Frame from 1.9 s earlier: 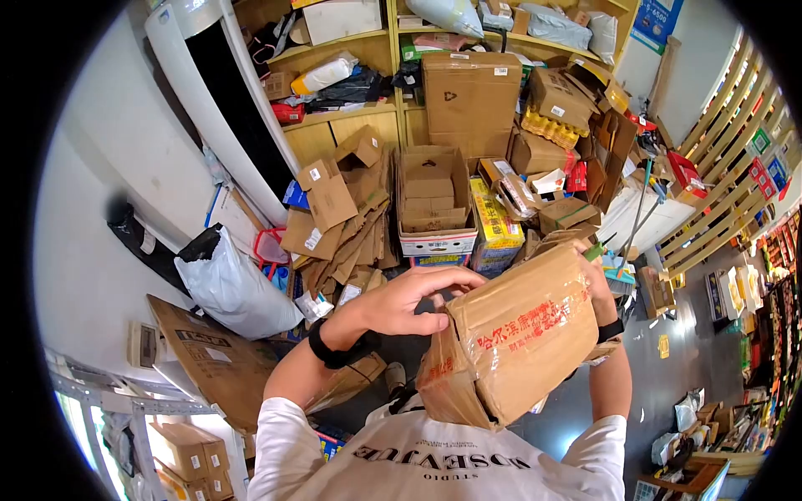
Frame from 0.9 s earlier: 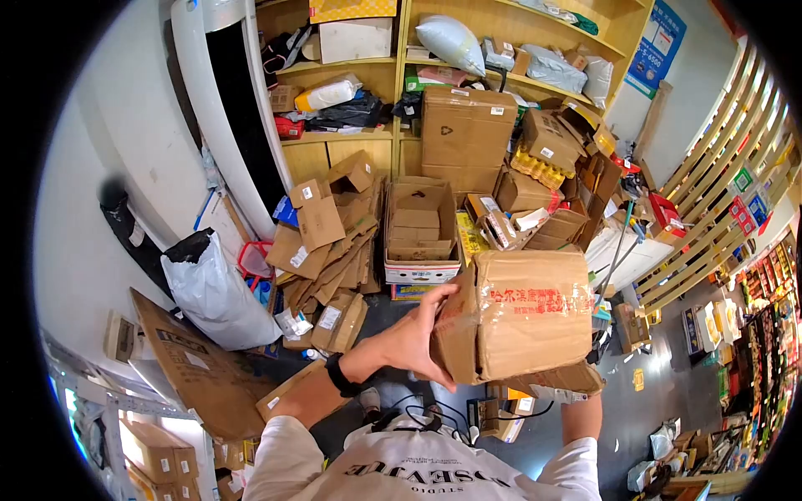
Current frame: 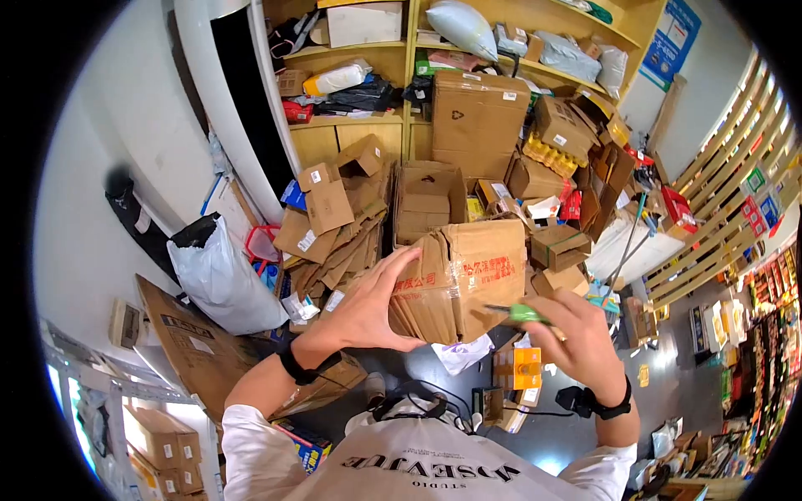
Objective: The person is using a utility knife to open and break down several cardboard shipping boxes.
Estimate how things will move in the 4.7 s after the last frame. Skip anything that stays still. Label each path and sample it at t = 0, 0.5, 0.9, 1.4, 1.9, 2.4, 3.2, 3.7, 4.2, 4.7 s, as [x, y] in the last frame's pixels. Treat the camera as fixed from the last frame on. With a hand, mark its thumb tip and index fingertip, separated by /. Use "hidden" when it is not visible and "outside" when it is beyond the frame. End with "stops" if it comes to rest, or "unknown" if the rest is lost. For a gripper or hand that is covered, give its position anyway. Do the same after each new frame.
brown cardboard box with red-lettered clear tape: [459, 281] [444, 317] [444, 318] [461, 270] [457, 321] [475, 359] [440, 342] [429, 334] [422, 340] [422, 271]
green utility knife: [520, 313] [520, 302] [553, 283] [497, 305] [495, 310] [480, 325] [448, 311] [441, 315] [445, 336] [458, 347]
left hand: [422, 340]/[417, 250] [419, 356]/[433, 268] [415, 362]/[427, 282] [449, 325]/[430, 251] [442, 316]/[443, 289] [445, 342]/[435, 334] [433, 318]/[419, 311] [422, 309]/[410, 305] [411, 297]/[400, 296] [369, 230]/[359, 235]
right hand: [545, 318]/[546, 298] [519, 325]/[519, 301] [547, 298]/[556, 276] [478, 309]/[484, 295] [495, 313]/[486, 297] [481, 328]/[473, 319] [452, 314]/[460, 309] [442, 321]/[451, 314] [443, 339]/[452, 334] [463, 345]/[467, 342]

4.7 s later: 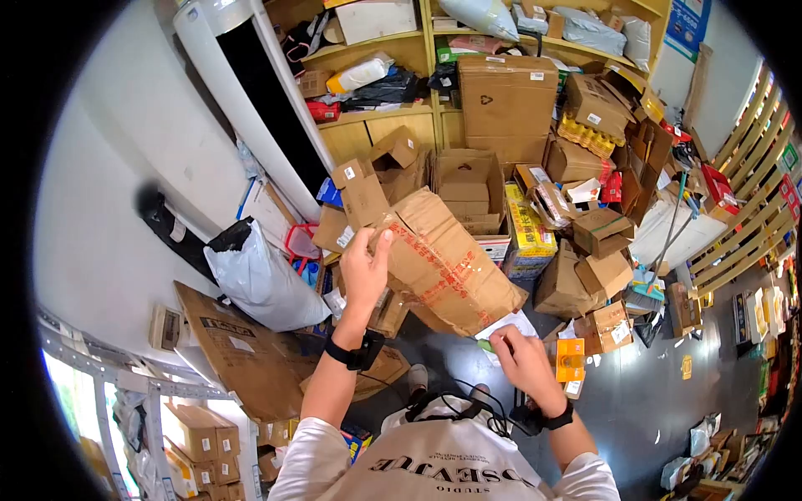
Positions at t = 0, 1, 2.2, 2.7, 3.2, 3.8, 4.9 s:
brown cardboard box with red-lettered clear tape: [445, 266] [419, 280] [424, 286] [407, 263] [386, 236] [393, 232] [328, 173]
green utility knife: [486, 344] [456, 289] [459, 302] [454, 322] [456, 340] [458, 293] [493, 345]
left hand: [385, 228]/[377, 233] [399, 257]/[384, 257] [404, 245]/[392, 247] [375, 220]/[365, 224] [326, 205]/[318, 211] [316, 201]/[311, 213] [257, 142]/[254, 157]
right hand: [490, 342]/[495, 338] [453, 291]/[458, 282] [457, 306]/[462, 298] [452, 321]/[460, 319] [452, 337]/[460, 334] [453, 301]/[461, 287] [497, 330]/[500, 327]

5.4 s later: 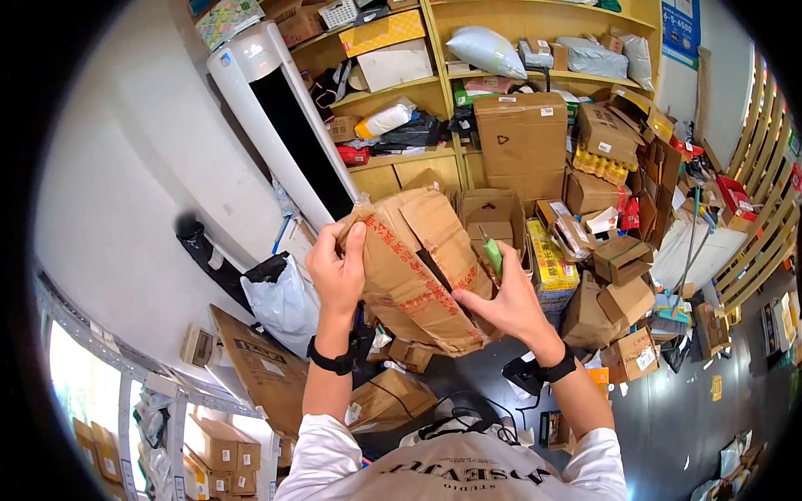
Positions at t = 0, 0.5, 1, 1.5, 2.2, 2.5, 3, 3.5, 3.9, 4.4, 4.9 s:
brown cardboard box with red-lettered clear tape: [420, 269] [408, 267] [458, 294] [494, 355] [500, 352] [496, 355] [477, 356] [487, 355] [487, 363] [502, 388] [469, 365]
green utility knife: [493, 253] [497, 276] [523, 272] [526, 317] [552, 346] [557, 344] [621, 324] [547, 359] [550, 355] [612, 303] [558, 352]
left hand: [356, 220]/[350, 229] [333, 251]/[337, 265] [389, 305]/[394, 309] [480, 343]/[477, 308] [477, 328]/[487, 308] [466, 337]/[480, 313] [449, 333]/[465, 310] [442, 338]/[466, 314] [439, 350]/[467, 324] [436, 362]/[465, 342] [434, 331]/[428, 320]
right hand: [459, 293]/[495, 240] [492, 286]/[497, 263] [519, 276]/[528, 269] [527, 326]/[534, 310] [556, 356]/[564, 340] [562, 353]/[568, 338] [617, 331]/[620, 327] [549, 370]/[555, 351] [550, 366]/[558, 350] [605, 326]/[605, 322] [559, 362]/[566, 346]

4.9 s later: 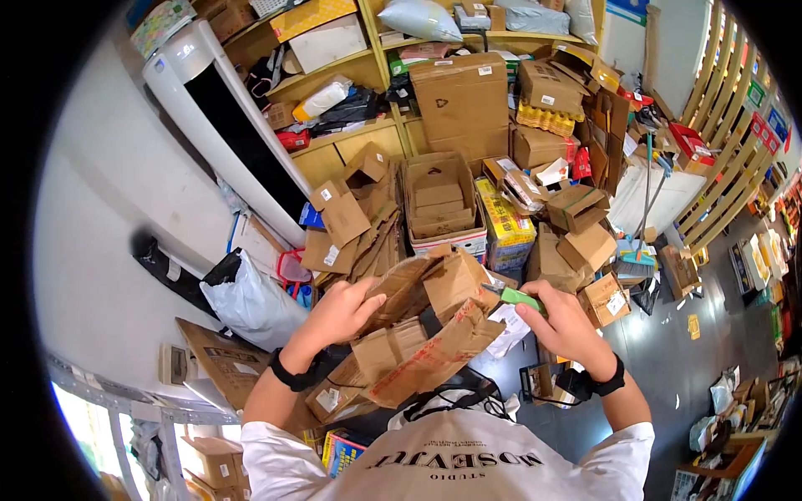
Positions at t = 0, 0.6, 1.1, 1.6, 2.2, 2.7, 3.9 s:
brown cardboard box with red-lettered clear tape: [426, 326] [394, 293] [325, 256] [385, 263] [427, 273] [433, 303] [423, 277]
green utility knife: [516, 298] [467, 329] [481, 324] [466, 261] [481, 283] [490, 299] [493, 307]
left hand: [383, 295]/[376, 285] [351, 267]/[349, 254] [289, 243]/[293, 233] [341, 284]/[341, 275] [401, 290]/[372, 249] [395, 260]/[393, 253] [372, 276]/[371, 276]
right hand: [519, 309]/[524, 291] [449, 341]/[464, 331] [460, 329]/[466, 328] [446, 261]/[455, 264] [461, 282]/[472, 297] [488, 297]/[486, 289] [487, 313]/[487, 304]

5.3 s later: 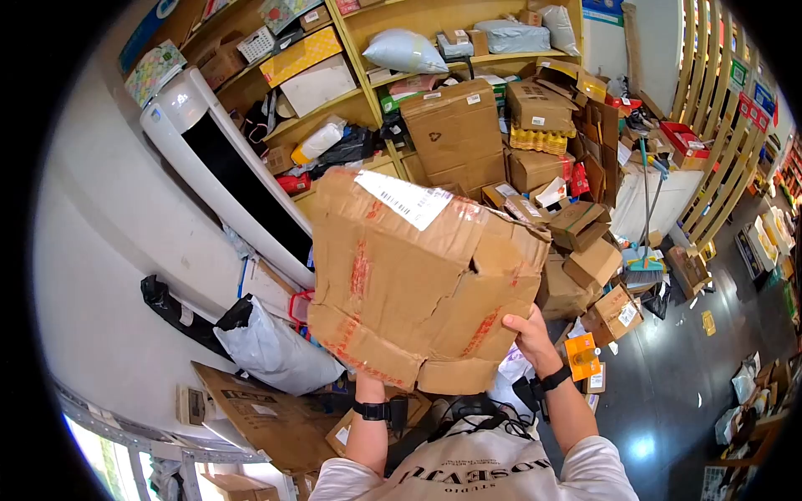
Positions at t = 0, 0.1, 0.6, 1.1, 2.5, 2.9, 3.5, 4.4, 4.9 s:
brown cardboard box with red-lettered clear tape: [426, 282] [434, 283] [518, 305] [550, 326] [434, 274] [443, 257] [366, 223] [355, 252] [353, 256]
green utility knife: hidden hidden [581, 333] [606, 336] [481, 219] [493, 192] [430, 158] [549, 288] [539, 232]
left hand: [368, 334]/[379, 321] [369, 327]/[380, 314] [514, 343]/[503, 298] [510, 333]/[497, 308] [372, 291]/[373, 259] [378, 261]/[374, 241] [319, 240]/[314, 238] [351, 269]/[352, 270] [377, 290]/[377, 293]
right hand: [506, 315]/[499, 296] [514, 317]/[513, 295] [563, 346]/[575, 334] [582, 347]/[590, 337] [482, 240]/[474, 231] [495, 213]/[487, 205] [419, 164]/[423, 166] [542, 291]/[545, 294] [533, 231]/[540, 237]

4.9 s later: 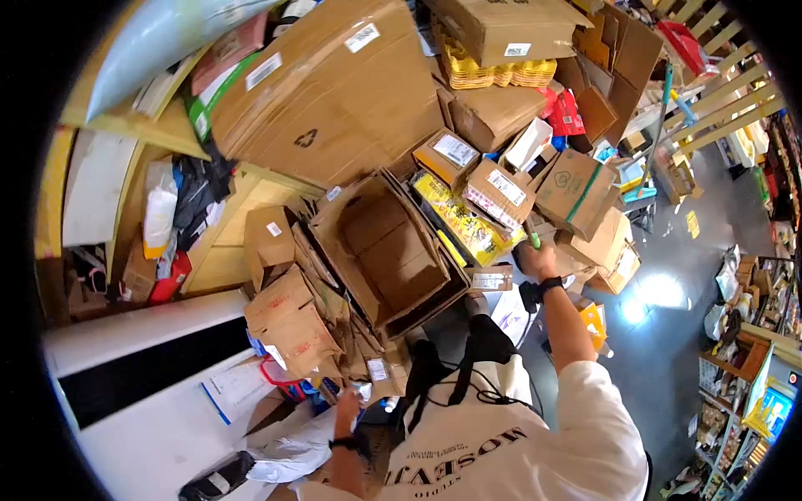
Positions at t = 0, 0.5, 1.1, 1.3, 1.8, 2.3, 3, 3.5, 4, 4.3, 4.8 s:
green utility knife: [534, 239] [536, 223] [539, 200] [551, 218] [518, 372] [551, 415] [577, 451] [582, 477] [631, 474] [635, 480] [632, 488]
cardboard box with white-and-pink tape and shipping label: [499, 195] [498, 194] [491, 193] [491, 198] [431, 316] [493, 359] [576, 391] [549, 434] [557, 459] [560, 474] [556, 488]
left hand: [357, 390]/[357, 388] [385, 413]/[384, 410] [378, 383]/[377, 377] [388, 359]/[380, 348] [394, 342]/[384, 315] [426, 389]/[429, 368] [523, 433]/[512, 413] [520, 465]/[527, 439] outside/[516, 470] outside/[533, 487] outside/[542, 497]
right hand: [526, 243]/[534, 245] [521, 210]/[512, 222] [528, 192]/[528, 202] [537, 209]/[533, 220] [506, 359]/[492, 373] [589, 390]/[578, 405] [570, 455]/[573, 451] [573, 481]/[574, 477] [610, 493]/[627, 464] outside/[637, 463] outside/[636, 470]

